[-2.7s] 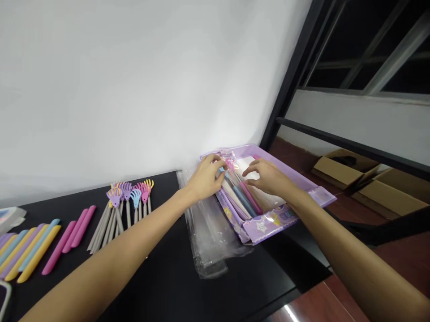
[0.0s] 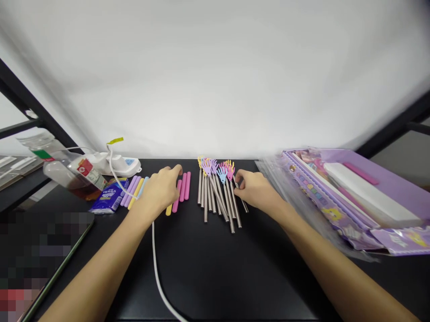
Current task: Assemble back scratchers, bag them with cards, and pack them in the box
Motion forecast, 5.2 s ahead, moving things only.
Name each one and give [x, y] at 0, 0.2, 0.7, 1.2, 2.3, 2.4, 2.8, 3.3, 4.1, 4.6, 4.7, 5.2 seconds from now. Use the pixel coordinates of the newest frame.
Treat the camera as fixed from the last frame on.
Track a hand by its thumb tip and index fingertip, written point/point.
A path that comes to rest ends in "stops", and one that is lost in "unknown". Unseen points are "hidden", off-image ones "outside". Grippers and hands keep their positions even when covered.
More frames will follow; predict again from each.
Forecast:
metal rod with yellow claw: [237, 184] [238, 183] [245, 167] [284, 170] [275, 179] [273, 177] [258, 170] [264, 181] [250, 184] [248, 181] [246, 175] [263, 162]
yellow handle grip: [169, 207] [167, 209] [215, 176] [214, 183] [206, 194] [206, 191] [205, 179] [225, 189] [206, 190] hidden hidden hidden
left hand: [173, 185]/[180, 175] [175, 183]/[181, 172] [218, 178]/[223, 162] [223, 182]/[228, 175] [223, 194]/[218, 204] [221, 191]/[220, 194] [211, 182]/[213, 176] [233, 192]/[228, 204] [224, 190]/[214, 204] [226, 188]/[228, 185] [226, 186]/[227, 182] [211, 177]/[209, 172]
right hand: [240, 190]/[236, 185] [239, 187]/[238, 181] [243, 179]/[241, 164] [271, 147]/[262, 169] [255, 163]/[249, 183] [254, 161]/[249, 176] [285, 148]/[286, 157] [290, 154]/[293, 179] [247, 186]/[244, 188] [243, 188]/[241, 183] [242, 182]/[241, 177] [275, 149]/[275, 157]

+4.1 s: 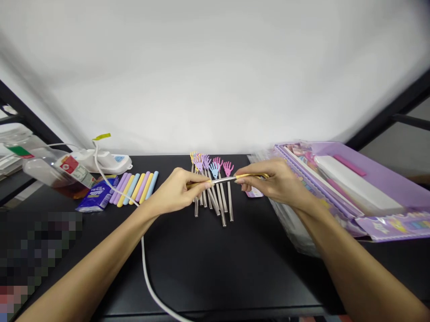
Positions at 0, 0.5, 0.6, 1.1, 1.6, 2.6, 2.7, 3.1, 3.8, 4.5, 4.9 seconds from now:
metal rod with yellow claw: [239, 177] [237, 174] [234, 168] [251, 154] [252, 161] [246, 155] [247, 153] [240, 154] [257, 149] [269, 150] [266, 154]
yellow handle grip: [195, 184] hidden hidden hidden [160, 190] [150, 180] [140, 178] [135, 177] [135, 183] [139, 176] [134, 175]
left hand: [213, 184]/[204, 198] [215, 182]/[218, 179] [215, 180]/[217, 176] [201, 172]/[199, 166] [213, 177]/[210, 173] [208, 168]/[207, 162] [204, 167]/[207, 158] [206, 164]/[207, 161] [210, 164]/[212, 162] [211, 163]/[218, 160] [214, 166]/[224, 156]
right hand: [236, 179]/[233, 181] [231, 181]/[230, 177] [230, 175]/[230, 170] [262, 140]/[263, 149] [235, 160]/[236, 164] [259, 146]/[259, 150] [270, 140]/[270, 148] [275, 134]/[271, 146] [299, 128]/[294, 143] [351, 120]/[312, 141] [345, 127]/[322, 145]

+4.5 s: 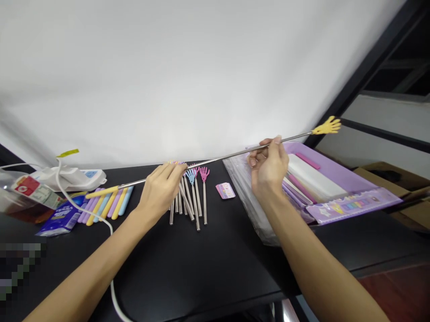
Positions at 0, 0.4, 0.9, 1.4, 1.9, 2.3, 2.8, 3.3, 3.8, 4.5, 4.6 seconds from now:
metal rod with yellow claw: [230, 156] [228, 159] [224, 158] [208, 160] [224, 157] [215, 161] [207, 164] [211, 163] [216, 167] [218, 159] [221, 154]
yellow handle grip: [102, 192] [97, 191] [104, 186] [85, 190] [109, 184] [111, 185] [142, 180] [169, 176] [186, 175] [139, 181] [134, 174]
left hand: [181, 172]/[188, 168] [185, 174]/[194, 164] [199, 167]/[203, 161] [189, 167]/[193, 164] [181, 171]/[176, 170] [173, 174]/[170, 171] [170, 181]/[168, 176] [180, 178]/[176, 177] [196, 177]/[195, 175] [190, 169]/[189, 167] [188, 166]/[185, 166]
right hand: [284, 127]/[263, 145] [283, 132]/[272, 148] [282, 130]/[266, 148] [255, 140]/[250, 150] [266, 143]/[257, 150] [249, 146]/[244, 152] [236, 143]/[235, 152] [226, 148]/[227, 155] [205, 165]/[210, 166] [232, 146]/[238, 150] [242, 140]/[249, 147]

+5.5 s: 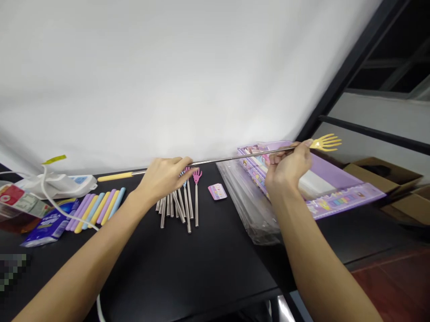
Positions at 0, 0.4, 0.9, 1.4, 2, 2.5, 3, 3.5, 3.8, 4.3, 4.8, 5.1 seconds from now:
metal rod with yellow claw: [236, 157] [241, 154] [203, 162] [208, 166] [214, 163] [211, 163] [209, 167] [213, 166] [212, 154] [165, 152] [174, 160] [198, 185]
yellow handle grip: [115, 176] [112, 167] [102, 179] [127, 188] [185, 170] hidden hidden hidden [180, 204] [175, 198] [203, 176] [227, 183]
clear plastic sleeve bag: hidden hidden hidden hidden hidden hidden [255, 198] [256, 196] [256, 183] [179, 179] [147, 169] [135, 170]
left hand: [194, 168]/[189, 165] [189, 163]/[192, 159] [203, 165]/[199, 161] [192, 173]/[183, 174] [190, 172]/[188, 169] [194, 172]/[194, 168] [199, 177]/[196, 181] [202, 177]/[201, 180] [208, 171]/[208, 182] [174, 165]/[182, 168] [173, 175]/[157, 151] [165, 169]/[153, 153]
right hand: [310, 141]/[294, 148] [323, 139]/[304, 148] [251, 134]/[247, 148] [245, 138]/[240, 154] [214, 152]/[218, 155] [209, 156]/[210, 162] [251, 184]/[248, 177] [255, 182]/[251, 178] [253, 178]/[250, 176] [173, 193]/[174, 193] [200, 175]/[200, 186] [221, 185]/[227, 192]

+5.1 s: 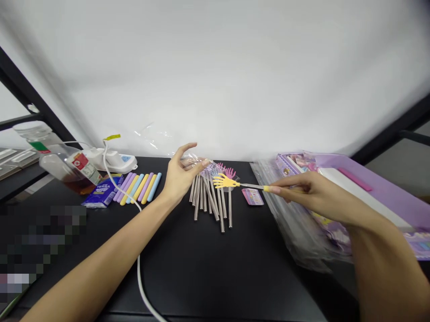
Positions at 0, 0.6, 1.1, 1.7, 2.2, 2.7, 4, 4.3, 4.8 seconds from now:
metal rod with yellow claw: [239, 184] [243, 181] [216, 172] [191, 158] [189, 146] [202, 151] [232, 226] stops
yellow handle grip: [274, 189] [284, 188] [251, 187] [226, 186] [214, 179] [224, 185] [238, 291] stops
clear plastic sleeve bag: [183, 157] [188, 159] [198, 164] [200, 167] [202, 164] [209, 166] [239, 253] stops
left hand: [210, 162]/[196, 144] [210, 163]/[197, 145] [224, 170]/[207, 149] [216, 165]/[199, 143] [227, 177]/[220, 156] [233, 188]/[229, 182] [235, 196]/[233, 172] [233, 197]/[234, 176] [235, 197]/[240, 177]
right hand: [269, 190]/[270, 199] [271, 188]/[271, 195] [244, 183]/[247, 188] [243, 204]/[241, 192] [242, 209]/[234, 198] [232, 197]/[242, 189] [247, 180]/[237, 169] [254, 206]/[247, 184] [255, 204]/[245, 184]

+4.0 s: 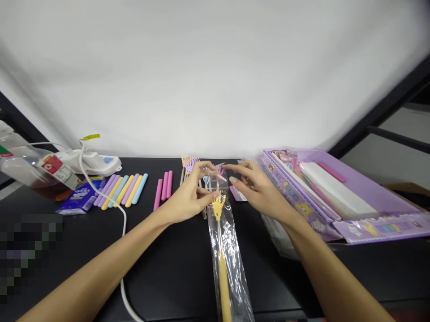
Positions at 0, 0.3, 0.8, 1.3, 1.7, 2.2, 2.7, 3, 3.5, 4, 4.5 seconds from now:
metal rod with yellow claw: [219, 224] [218, 223] [219, 224] [219, 228] [220, 232] [219, 232] [219, 232] [219, 232] [216, 223] [219, 223] [220, 222]
yellow handle grip: [224, 288] [225, 287] [225, 289] [225, 291] [221, 296] [219, 296] [220, 296] [220, 295] [218, 290] [222, 291] [226, 289]
small pink printed card: [239, 193] [239, 193] [239, 193] [238, 175] [225, 169] [225, 173] [223, 173] [222, 178] [218, 182] stops
left hand: [221, 194]/[219, 170] [219, 195]/[220, 173] [221, 195]/[226, 175] [222, 198]/[222, 165] [223, 202]/[220, 161] [222, 202]/[221, 162] [222, 202]/[219, 162] [223, 202]/[218, 160] [220, 194]/[208, 150] [223, 195]/[207, 151] [223, 191]/[208, 153]
right hand: [233, 177]/[223, 167] [241, 202]/[235, 181] [242, 200]/[232, 181] [238, 185]/[238, 166] [233, 172]/[230, 166] [232, 172]/[229, 166] [229, 172]/[228, 169] [228, 176]/[224, 171] [221, 180]/[219, 174] [224, 174]/[227, 172] [223, 179]/[228, 158]

